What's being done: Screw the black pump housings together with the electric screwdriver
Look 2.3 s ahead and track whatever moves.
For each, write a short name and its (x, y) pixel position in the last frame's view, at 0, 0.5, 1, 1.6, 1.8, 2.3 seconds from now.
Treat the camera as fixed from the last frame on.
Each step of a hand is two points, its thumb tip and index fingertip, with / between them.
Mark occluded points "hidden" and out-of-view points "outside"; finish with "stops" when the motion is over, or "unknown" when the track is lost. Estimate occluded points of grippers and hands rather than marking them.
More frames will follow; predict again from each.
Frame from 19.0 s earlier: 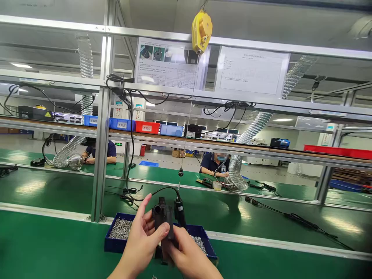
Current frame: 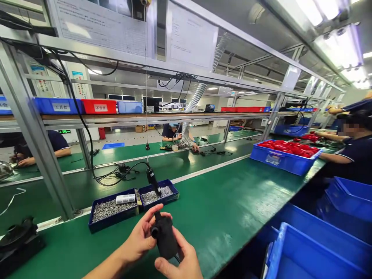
black pump housing with wires: (165, 236) (165, 231) (172, 230) (169, 227) (170, 225) (166, 223)
left hand: (153, 241)/(162, 207) (155, 233)/(163, 208) (163, 234)/(163, 209) (164, 230)/(158, 209) (165, 228)/(158, 209) (158, 219)/(159, 207)
right hand: (157, 262)/(162, 224) (159, 245)/(174, 219) (176, 238)/(168, 227) (180, 225)/(160, 232) (181, 224)/(159, 230) (178, 222)/(162, 243)

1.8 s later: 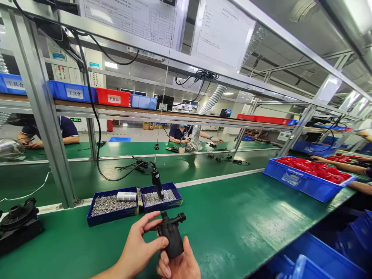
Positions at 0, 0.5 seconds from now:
left hand: (166, 238)/(160, 214) (161, 226)/(161, 212)
right hand: (185, 236)/(159, 238) (181, 233)/(160, 253)

